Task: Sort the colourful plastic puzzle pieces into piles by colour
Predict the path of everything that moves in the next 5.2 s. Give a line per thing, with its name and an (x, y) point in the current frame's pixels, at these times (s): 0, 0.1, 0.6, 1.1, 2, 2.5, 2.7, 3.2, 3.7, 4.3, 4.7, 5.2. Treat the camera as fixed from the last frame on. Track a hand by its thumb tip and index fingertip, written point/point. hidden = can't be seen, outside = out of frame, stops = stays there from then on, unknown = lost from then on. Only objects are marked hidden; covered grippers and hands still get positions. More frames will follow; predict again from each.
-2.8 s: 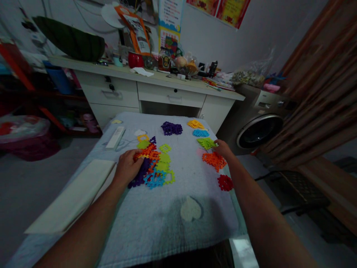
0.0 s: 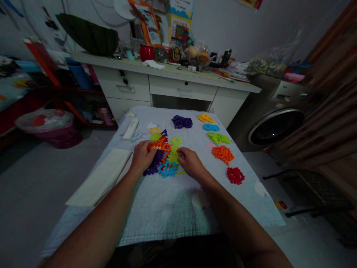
lime green solid puzzle piece: (173, 158) (174, 159) (187, 152) (192, 147) hidden hidden hidden hidden hidden hidden hidden hidden
lime green frame puzzle piece: (176, 141) (176, 141) (176, 141) (176, 141) (176, 141) (178, 143) (180, 143) (199, 135) (218, 135) hidden hidden hidden
lime green square puzzle piece: (175, 150) (175, 150) (175, 150) (175, 150) (175, 150) (175, 150) (175, 150) (175, 150) (175, 150) (175, 150) (178, 150) (183, 145)
orange frame puzzle piece: hidden hidden (169, 158) (169, 158) (169, 158) (169, 158) (169, 158) (169, 158) (169, 158) (169, 158) (173, 158) (180, 165)
left hand: (155, 148)/(155, 144) (155, 148)/(155, 144) (155, 148)/(155, 144) (155, 148)/(155, 144) (151, 146)/(153, 142) (147, 147)/(148, 143) (152, 151)/(148, 146) (153, 172)/(155, 148) (155, 165)/(155, 147) (158, 162)/(158, 144) (156, 154)/(156, 144) (150, 150)/(153, 144)
right hand: (179, 159)/(175, 154) (179, 160)/(176, 154) (195, 154)/(191, 149) (194, 152)/(193, 143) (183, 144)/(179, 138) (183, 147)/(179, 144) (183, 146)/(181, 144) (199, 138)/(200, 133) (220, 135)/(221, 134) (209, 137)/(209, 133) (177, 156)/(174, 145) (180, 150)/(181, 142)

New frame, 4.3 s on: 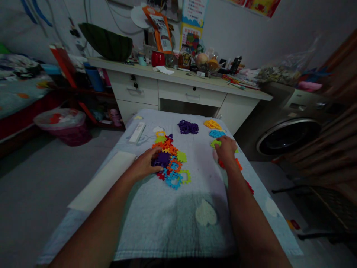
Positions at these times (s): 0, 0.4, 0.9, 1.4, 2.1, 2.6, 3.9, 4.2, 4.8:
lime green square puzzle piece: (181, 156) (182, 157) (188, 152) (211, 141) (213, 144) hidden hidden hidden hidden
orange frame puzzle piece: (175, 165) (178, 165) (184, 173) (184, 173) (184, 173) (186, 174) (213, 155) (221, 158) hidden
blue ring puzzle piece: (175, 180) (175, 180) (175, 180) (175, 180) (175, 180) (175, 180) (175, 180) (175, 180) (182, 175)
left hand: (162, 168)/(163, 149) (160, 160)/(161, 149) (155, 155)/(158, 149) (156, 154)/(158, 149) (156, 155)/(159, 150) (156, 156)/(157, 151) (172, 190)/(173, 155) (172, 182)/(172, 154) (174, 179)/(170, 152)
right hand: (216, 145)/(215, 141) (182, 163)/(179, 151) (185, 157)/(187, 149) (210, 145)/(211, 139) (211, 147)/(210, 142) (187, 173)/(182, 167) (211, 159)/(210, 150) (221, 164)/(219, 156) (181, 179)/(180, 170)

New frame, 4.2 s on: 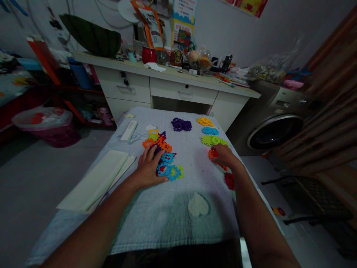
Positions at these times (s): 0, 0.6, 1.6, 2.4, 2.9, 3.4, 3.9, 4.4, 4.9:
blue ring puzzle piece: (173, 173) (175, 170) (188, 158) (215, 138) (213, 130) (204, 129) hidden hidden hidden
purple triangular puzzle piece: (163, 135) (163, 135) (163, 135) (163, 135) (163, 135) (163, 135) (174, 144) (177, 143) (179, 138)
yellow frame puzzle piece: (153, 132) (153, 132) (153, 132) (153, 132) (155, 131) (159, 135) (163, 139) (169, 144) (167, 145)
lime green rounded puzzle piece: (153, 136) (153, 136) (153, 136) (153, 136) (154, 137) (161, 137) (168, 137) (163, 140) (157, 144)
left hand: (166, 178)/(165, 151) (168, 175)/(164, 149) (154, 156)/(155, 151) (155, 143)/(154, 138) (155, 131)/(154, 129) (159, 131)/(160, 130) (165, 135)/(170, 130) (162, 143)/(170, 137) (157, 147)/(157, 143)
right hand: (213, 159)/(211, 151) (174, 174)/(173, 166) (186, 162)/(186, 151) (213, 140)/(212, 133) (214, 129)/(214, 129) (200, 131)/(199, 129) (179, 144)/(176, 140) (179, 146)/(176, 143) (182, 143)/(182, 139)

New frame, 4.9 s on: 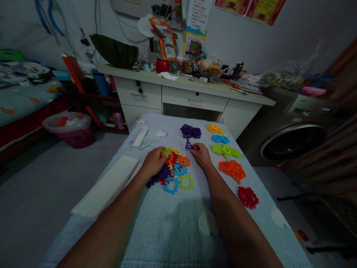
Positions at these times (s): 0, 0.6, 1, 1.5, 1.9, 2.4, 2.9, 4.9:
purple triangular puzzle piece: (189, 145) (193, 136) (192, 134) hidden hidden hidden hidden hidden
red triangular puzzle piece: hidden (187, 152) (187, 152) (186, 151) (186, 148) (188, 150) (197, 154) hidden
yellow frame puzzle piece: (176, 152) (184, 147) stops
lime green rounded puzzle piece: (167, 152) (176, 150) stops
left hand: (167, 154)/(167, 150) (165, 151)/(165, 148) (162, 151)/(162, 153) (165, 149)/(167, 149) (164, 147)/(166, 148) (164, 151)/(166, 150) (166, 153)/(167, 152) (165, 154)/(167, 153)
right hand: (192, 150)/(192, 147) (193, 140)/(194, 138) (193, 139)/(194, 135) (191, 154)/(187, 150) (192, 150)/(189, 151) (191, 154)/(189, 148) (201, 160)/(198, 153) unknown

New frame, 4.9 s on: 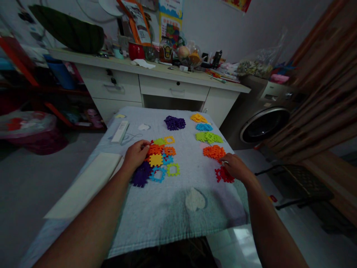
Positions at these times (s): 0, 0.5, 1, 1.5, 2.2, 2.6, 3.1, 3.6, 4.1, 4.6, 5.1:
yellow frame puzzle piece: (169, 139) (170, 139) (173, 139) (199, 122) (197, 119) (196, 117) hidden hidden hidden hidden hidden
orange cut-out square puzzle piece: (170, 151) (170, 151) (170, 151) (170, 151) (170, 151) (170, 151) (170, 151) (170, 149) (174, 144) (205, 146) (205, 150)

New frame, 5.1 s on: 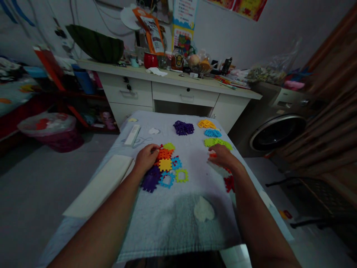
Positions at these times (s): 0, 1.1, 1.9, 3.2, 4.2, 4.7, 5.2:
orange lattice puzzle piece: (166, 154) (169, 150) (228, 157) hidden hidden hidden hidden
blue window puzzle piece: (176, 163) (176, 163) (176, 163) (176, 163) (189, 151) (209, 132) (207, 132)
yellow solid square puzzle piece: (165, 165) (165, 165) (165, 165) (165, 165) (179, 169) (180, 173) (180, 173)
right hand: (209, 160)/(207, 152) (176, 149)/(177, 147) (235, 154)/(235, 154) (179, 163)/(176, 157) (193, 149)/(193, 147) (213, 131)/(210, 129) (213, 132)/(209, 130)

